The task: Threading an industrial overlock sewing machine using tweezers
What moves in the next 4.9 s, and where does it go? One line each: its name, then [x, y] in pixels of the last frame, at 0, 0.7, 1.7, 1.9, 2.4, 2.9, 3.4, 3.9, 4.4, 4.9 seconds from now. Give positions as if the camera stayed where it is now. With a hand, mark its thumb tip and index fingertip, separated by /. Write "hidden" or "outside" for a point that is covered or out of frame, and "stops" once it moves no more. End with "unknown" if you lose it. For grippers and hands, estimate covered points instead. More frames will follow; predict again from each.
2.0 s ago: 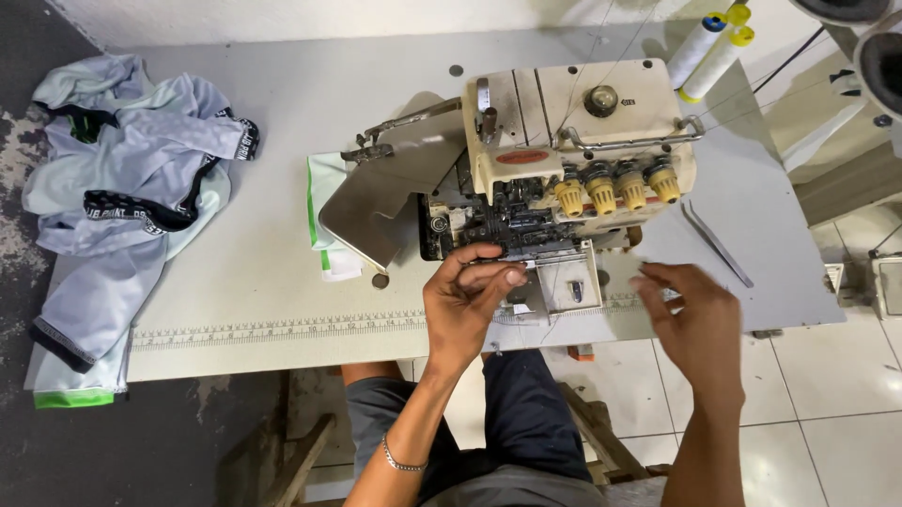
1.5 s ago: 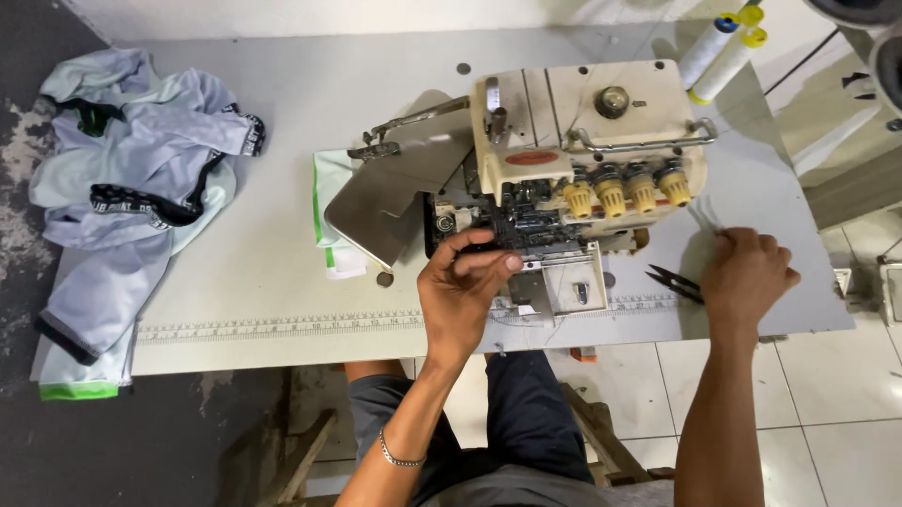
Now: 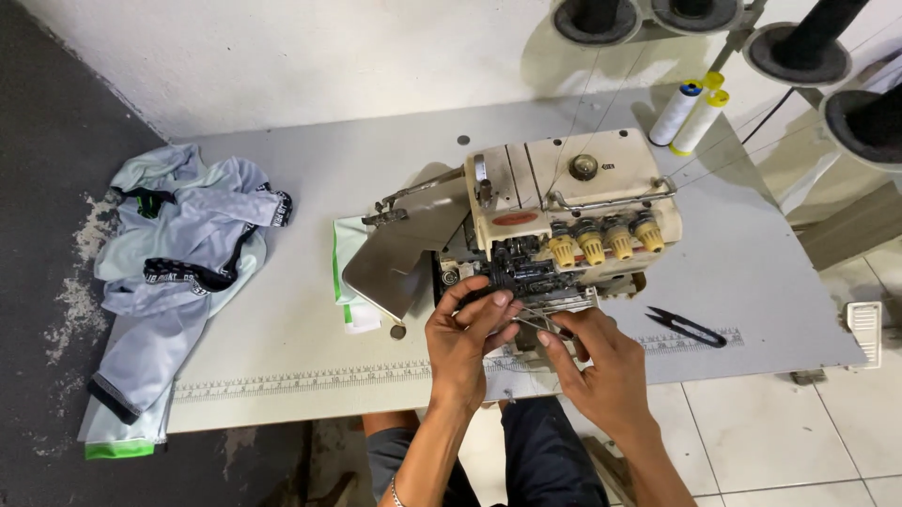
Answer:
metal tweezers: [538, 321] [532, 314] [538, 310] [531, 308] [538, 308] [550, 305] [531, 293] [522, 297] [521, 291] [521, 289]
thin black sewing thread: [512, 300] [508, 294] [514, 299] [510, 297] [517, 298] [487, 296] [471, 318] [469, 321] [508, 292] [509, 291]
left hand: [504, 300]/[487, 284] [499, 290]/[490, 275] [505, 297]/[500, 273] [502, 294]/[496, 271] [506, 295]/[499, 270] [434, 311]/[445, 289] [428, 325]/[443, 322] [432, 324]/[447, 322] [499, 327]/[493, 294] [498, 326]/[492, 295]
right hand: [546, 336]/[555, 323] [549, 326]/[552, 312] [555, 324]/[554, 315] [549, 324]/[551, 312] [564, 322]/[557, 314] [565, 324]/[562, 317] [533, 316]/[533, 315] [524, 312]/[521, 310] stops

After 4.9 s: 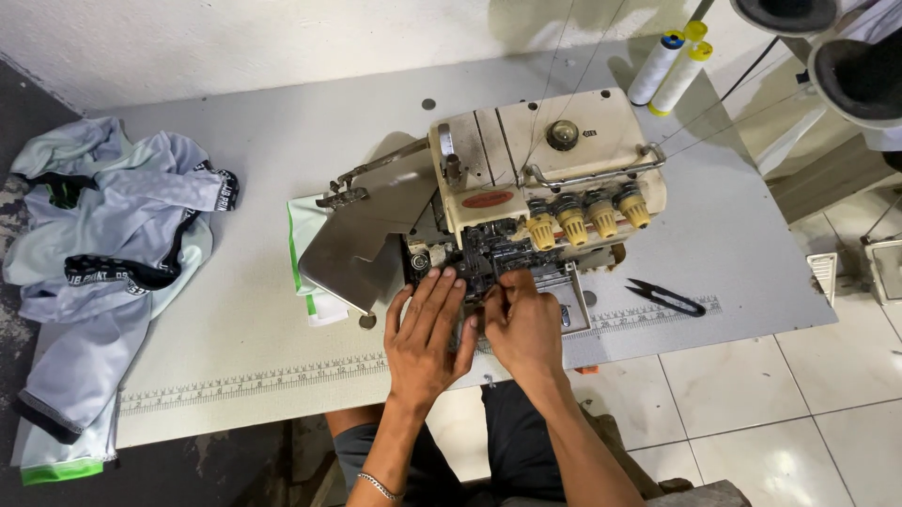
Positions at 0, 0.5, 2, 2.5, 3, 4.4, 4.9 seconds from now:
metal tweezers: [496, 272] [496, 271] [515, 276] [519, 300] [546, 297] [667, 166] [677, 177]
thin black sewing thread: [483, 272] [483, 271] [497, 264] [490, 273] [470, 267] [487, 316] [511, 309]
left hand: [473, 315]/[465, 282] [468, 313]/[465, 282] [462, 315]/[463, 284] [495, 282]/[488, 262] [461, 265]/[467, 262] [496, 320]/[501, 320] [519, 317]/[524, 314]
right hand: [496, 291]/[498, 288] [497, 289]/[498, 284] [515, 294]/[516, 290] [524, 325]/[524, 319] [543, 307]/[547, 300] [651, 186]/[657, 192] [645, 204]/[656, 173]

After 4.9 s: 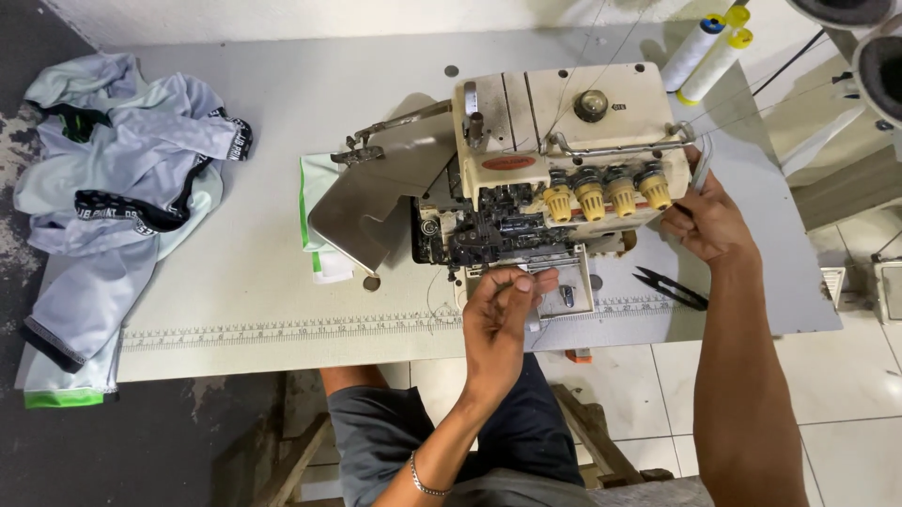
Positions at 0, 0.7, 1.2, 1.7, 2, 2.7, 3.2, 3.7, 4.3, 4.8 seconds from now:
metal tweezers: [702, 165] [700, 165] [703, 153] [697, 154] [690, 143] [601, 272] [525, 222] [521, 223] [584, 259] [580, 278]
thin black sewing thread: [521, 277] [528, 280] [527, 282] [539, 273] [542, 274] [530, 261] [497, 265] [487, 272] [479, 291] [523, 261]
left hand: [529, 285]/[534, 284] [534, 284]/[537, 284] [532, 287]/[536, 288] [545, 280]/[546, 281] [548, 280]/[549, 280] [532, 260]/[540, 259] [501, 267]/[508, 265] [490, 271]/[497, 273] [482, 285]/[488, 287] [525, 255]/[532, 260]
right hand: [665, 190]/[680, 159] [665, 187]/[681, 170] [682, 156]/[677, 171] [680, 156]/[672, 166] [681, 143]/[670, 168] [608, 267]/[605, 258] [511, 219]/[518, 219] [505, 213]/[523, 223] [558, 263]/[569, 261] [590, 297]/[599, 287]

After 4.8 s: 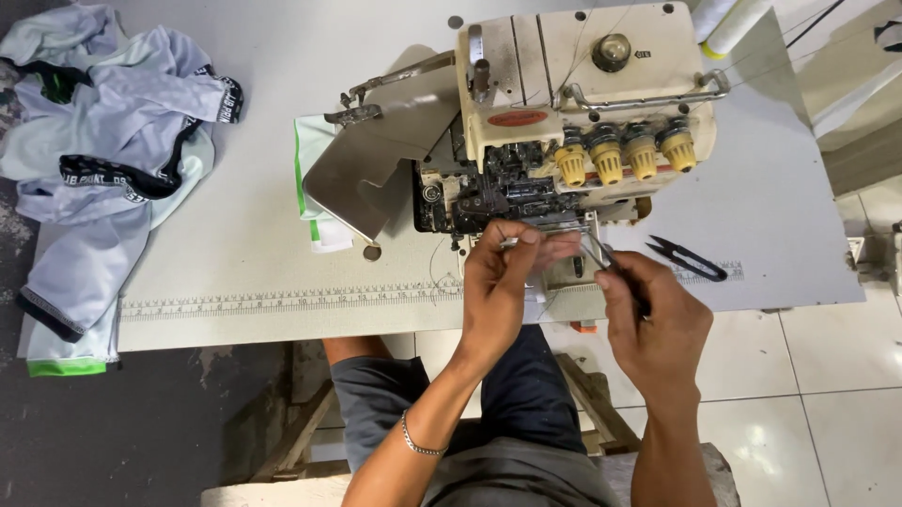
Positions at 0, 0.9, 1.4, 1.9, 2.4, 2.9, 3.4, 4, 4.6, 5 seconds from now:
metal tweezers: [596, 252] [597, 280] [588, 281] [585, 250] [568, 209] [563, 206] [553, 194] [571, 209] [552, 209] [558, 207]
thin black sewing thread: [536, 234] [554, 255] [559, 262] [557, 238] [544, 199] [541, 197] [536, 188] [549, 198] [529, 201] [536, 200]
left hand: [537, 227]/[545, 232] [552, 253]/[559, 265] [553, 258]/[561, 266] [472, 231]/[493, 216] [473, 179]/[468, 168] [429, 198]/[416, 207] [419, 196]/[416, 197] [696, 322]/[704, 316] [719, 161]/[753, 148] [789, 206]/[783, 200]
right hand: [607, 272]/[617, 261] [614, 297]/[621, 290] [606, 292]/[613, 286] [609, 254]/[606, 256] [587, 220]/[584, 215] [581, 215]/[579, 211] [571, 200]/[566, 199] [587, 221]/[586, 218] [574, 223]/[573, 215] [577, 217]/[576, 210]

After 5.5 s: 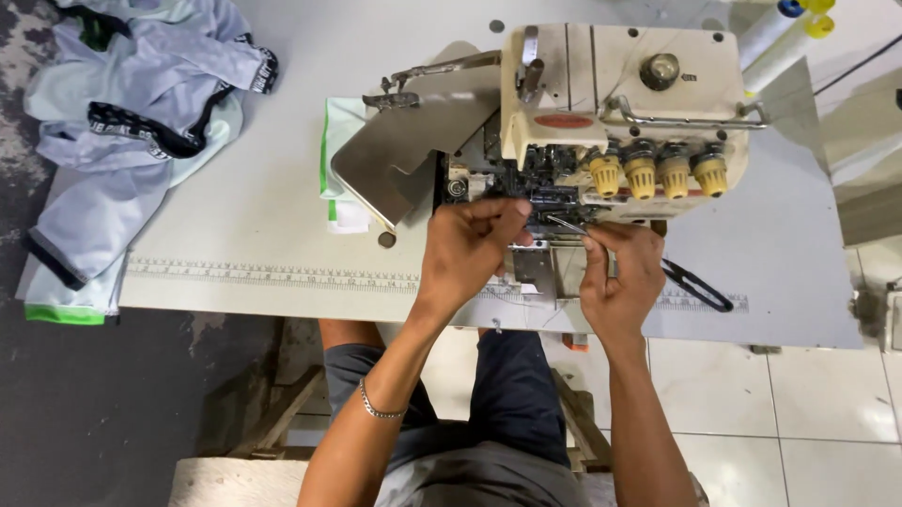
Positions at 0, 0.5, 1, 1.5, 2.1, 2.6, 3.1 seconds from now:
thin black sewing thread: [543, 215] [548, 203] [542, 197] [538, 200] [546, 202] [543, 201] [550, 205]
left hand: [523, 212]/[528, 210] [541, 201]/[545, 199] [538, 192]/[543, 195] [533, 195]/[540, 201] [539, 193]/[550, 194] [539, 193]/[547, 197] [544, 194]/[555, 193]
right hand: [591, 235]/[587, 231] [590, 232]/[594, 219] [573, 234]/[589, 224] [569, 232]/[581, 223] [588, 241]/[597, 232] [585, 228]/[584, 222] [600, 226]/[589, 222]

